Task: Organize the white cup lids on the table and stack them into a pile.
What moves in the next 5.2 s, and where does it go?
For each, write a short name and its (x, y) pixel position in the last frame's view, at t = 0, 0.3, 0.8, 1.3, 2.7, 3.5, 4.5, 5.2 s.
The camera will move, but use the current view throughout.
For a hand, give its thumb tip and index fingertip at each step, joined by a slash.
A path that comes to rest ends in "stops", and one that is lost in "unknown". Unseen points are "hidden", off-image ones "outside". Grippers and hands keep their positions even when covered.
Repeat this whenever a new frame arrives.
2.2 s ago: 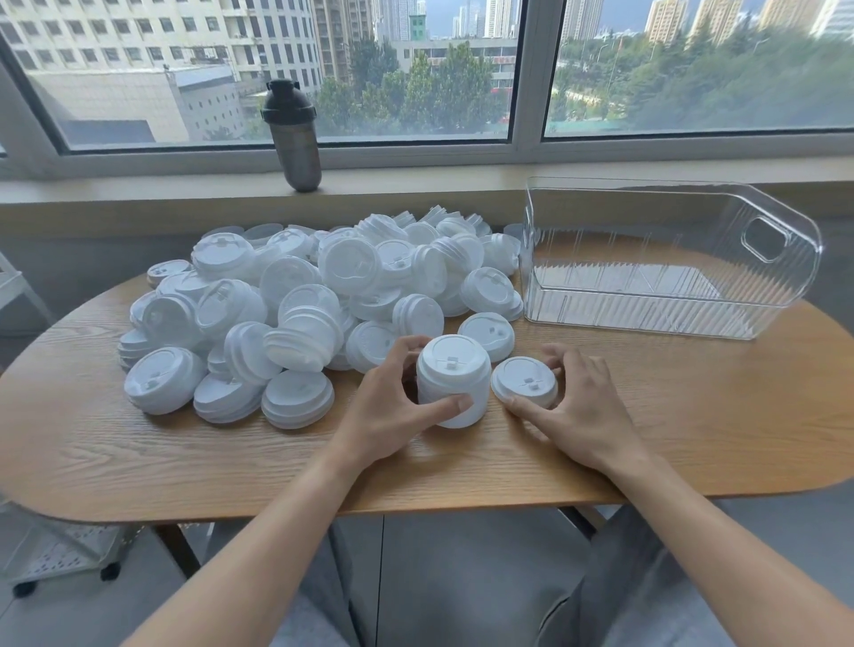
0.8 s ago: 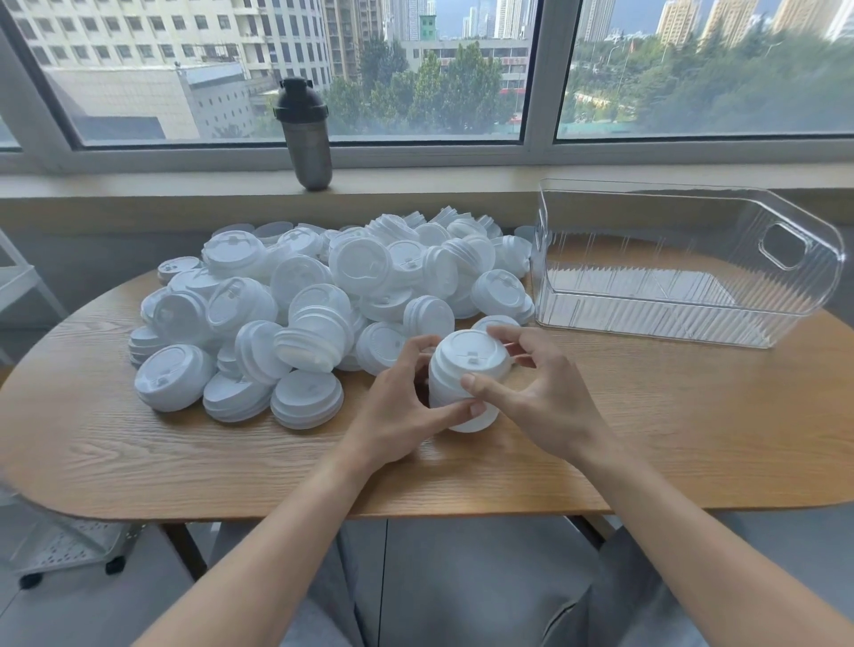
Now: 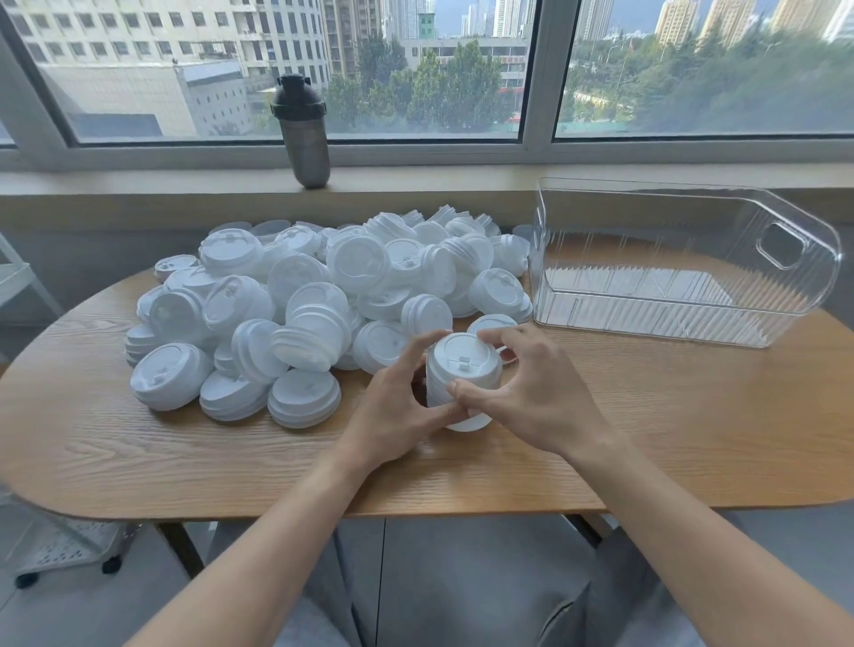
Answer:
white cup lid: (492, 326) (492, 326) (492, 326) (517, 341) (538, 384) (461, 353) hidden hidden
white cup lid: hidden hidden hidden (497, 335) (497, 335) (497, 335) (497, 335) (513, 348)
right hand: (454, 384)/(479, 334) (450, 384)/(478, 334) (494, 369)/(514, 318) (495, 362)/(528, 323) (532, 408)/(552, 356) (460, 381)/(479, 326) (518, 364)/(530, 332) (500, 364)/(524, 321)

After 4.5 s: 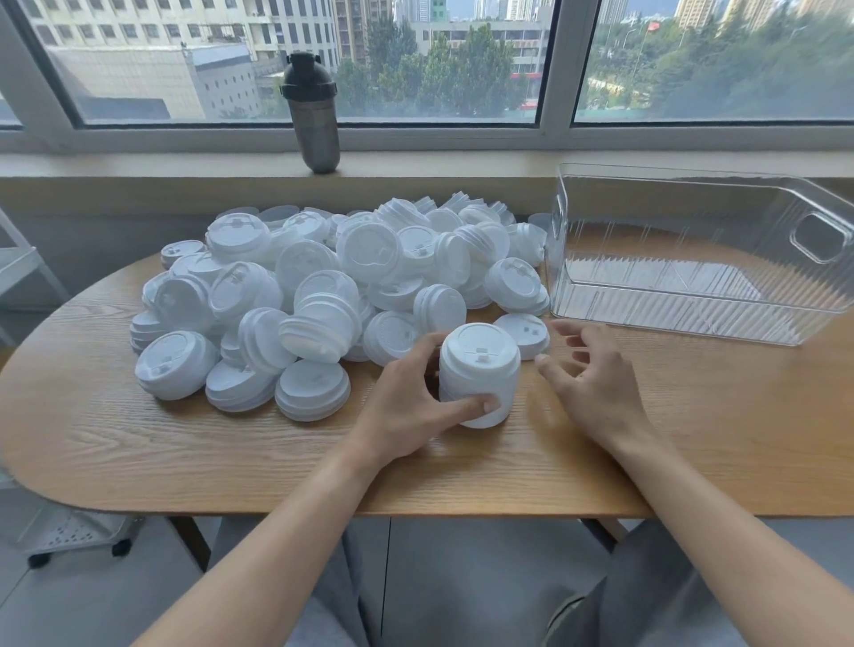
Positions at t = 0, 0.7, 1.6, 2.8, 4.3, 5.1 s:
tall stack of white cup lids: (479, 378) (481, 377) (481, 377) (473, 374) (465, 363) (466, 366)
white cup lid: (522, 334) (533, 344) (529, 314) (475, 343) hidden hidden
white cup lid: (514, 283) (514, 283) (514, 283) (514, 283) (536, 330) (546, 375)
left hand: (492, 405)/(467, 334) (491, 407)/(469, 337) (474, 367)/(453, 315) (491, 392)/(452, 323) (476, 383)/(451, 324) (478, 383)/(450, 324)
right hand: (536, 359)/(549, 326) (517, 359)/(542, 315) (513, 334)/(546, 299) (536, 338)/(543, 312) (508, 352)/(543, 301) (530, 399)/(554, 327)

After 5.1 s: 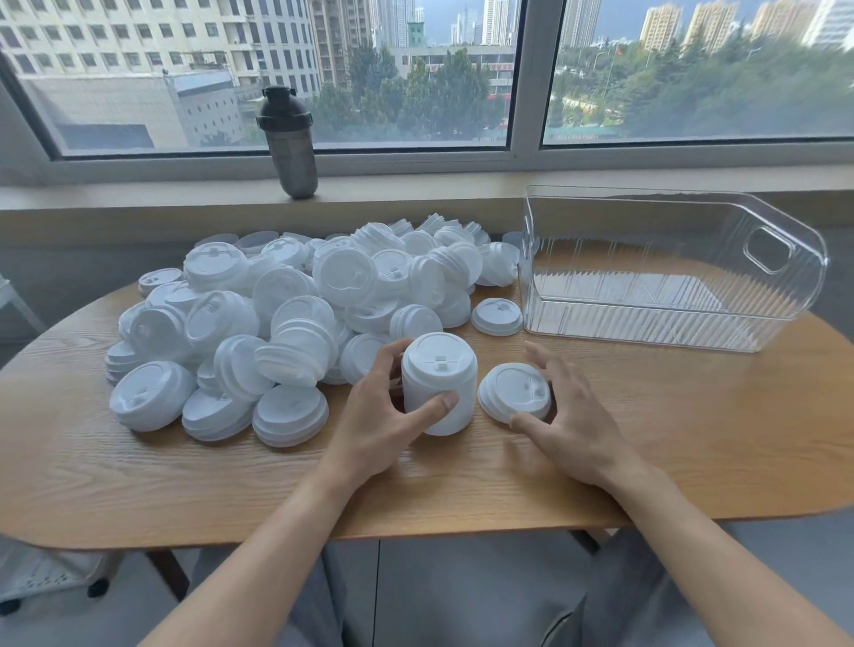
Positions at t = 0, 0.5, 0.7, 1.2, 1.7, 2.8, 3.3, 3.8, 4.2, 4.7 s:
white cup lid: (516, 391) (510, 387) (510, 387) (523, 360) (436, 354) (437, 355) hidden hidden hidden hidden
white cup lid: hidden hidden hidden (494, 390) (494, 390) (494, 390) (511, 392) stops
left hand: (451, 401)/(423, 344) (452, 400)/(421, 344) (454, 400)/(422, 343) (453, 397)/(420, 334) (434, 379)/(419, 330) (447, 387)/(411, 333) (456, 407)/(424, 340) stops
right hand: (504, 415)/(525, 343) (496, 416)/(527, 345) (508, 413)/(525, 349) (509, 380)/(539, 338) (428, 379)/(455, 321) (485, 378)/(493, 329) (494, 415)/(527, 363) (498, 410)/(533, 346) (516, 410)/(530, 353) (505, 414)/(530, 358)

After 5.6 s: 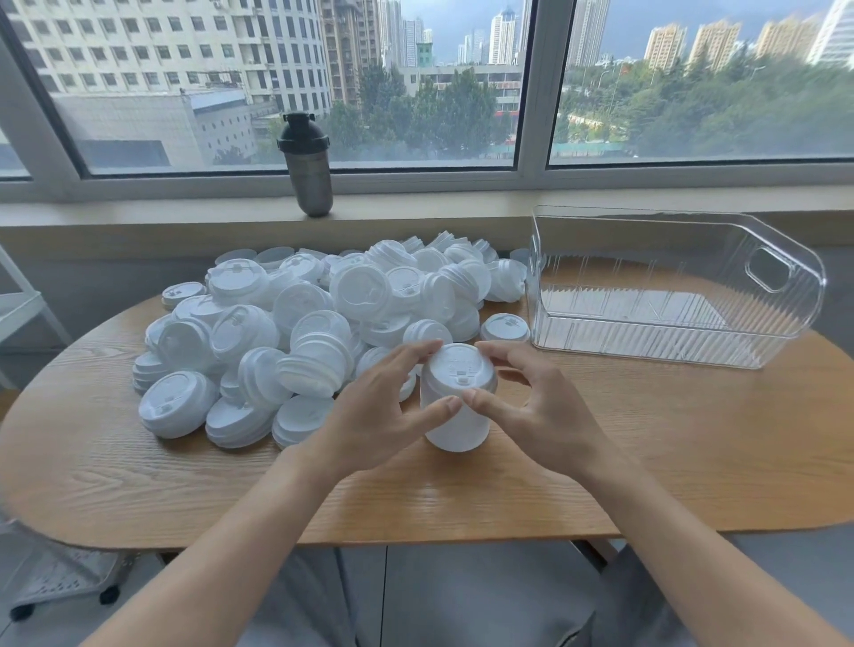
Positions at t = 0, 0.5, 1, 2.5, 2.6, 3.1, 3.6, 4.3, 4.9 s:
white cup lid: (504, 330) (504, 330) (504, 330) (520, 346) (518, 354) (518, 370) (519, 389) (475, 360) (458, 364)
left hand: (459, 396)/(441, 339) (460, 402)/(439, 335) (411, 408)/(404, 367) (401, 406)/(400, 367) (401, 407)/(400, 368) (401, 404)/(400, 367) (401, 407)/(400, 368) (405, 396)/(404, 358) (446, 391)/(432, 347)
right hand: (465, 392)/(477, 342) (460, 397)/(471, 346) (515, 367)/(523, 343) (499, 349)/(531, 320) (496, 353)/(533, 321) (507, 385)/(526, 335) (502, 408)/(533, 355) (458, 390)/(492, 330) (455, 388)/(476, 338)

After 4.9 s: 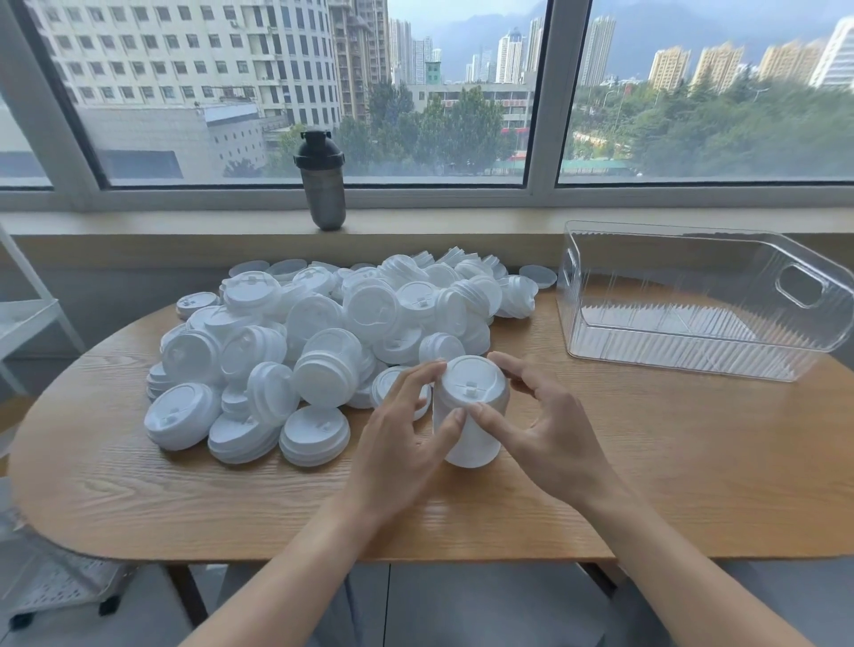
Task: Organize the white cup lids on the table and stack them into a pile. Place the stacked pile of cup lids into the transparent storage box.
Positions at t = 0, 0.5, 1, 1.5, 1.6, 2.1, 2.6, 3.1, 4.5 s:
tall stack of white cup lids: (470, 414) (474, 412) (542, 406) (660, 289) (660, 275) (600, 288) (565, 297) (554, 303) (556, 306)
left hand: (460, 408)/(447, 364) (462, 413)/(448, 379) (527, 416)/(516, 368) (575, 346)/(557, 316) (589, 335)/(558, 305) (587, 315)/(594, 296) (568, 336)/(562, 313) (557, 389)/(532, 333) (401, 428)/(402, 383)
right hand: (470, 406)/(490, 355) (466, 428)/(494, 357) (520, 451)/(572, 359) (625, 327)/(698, 254) (629, 308)/(684, 252) (587, 313)/(613, 283) (551, 324)/(577, 295) (541, 334)/(563, 304) (434, 391)/(478, 347)

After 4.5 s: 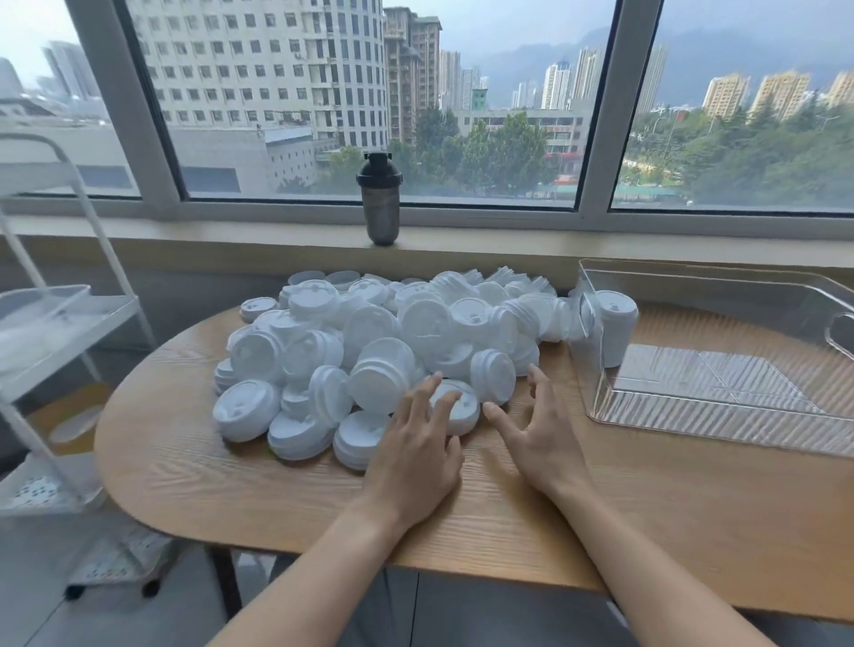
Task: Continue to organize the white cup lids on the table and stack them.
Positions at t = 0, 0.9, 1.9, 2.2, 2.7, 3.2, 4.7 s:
short stack of white cup lids: (454, 407) (479, 434) (483, 440) (484, 441) (480, 436) (482, 437) (521, 471)
short stack of white cup lids: (492, 376) (553, 439) (562, 447) (562, 444) (563, 442) (560, 444) (570, 429)
left hand: (450, 441)/(453, 396) (487, 450)/(477, 396) (497, 459)/(476, 395) (501, 461)/(475, 397) (491, 458)/(474, 393) (496, 456)/(475, 393) (544, 499)/(514, 438)
right hand: (485, 406)/(529, 366) (528, 459)/(568, 413) (549, 469)/(584, 411) (541, 461)/(586, 409) (552, 460)/(580, 401) (544, 459)/(583, 405) (564, 494)/(553, 440)

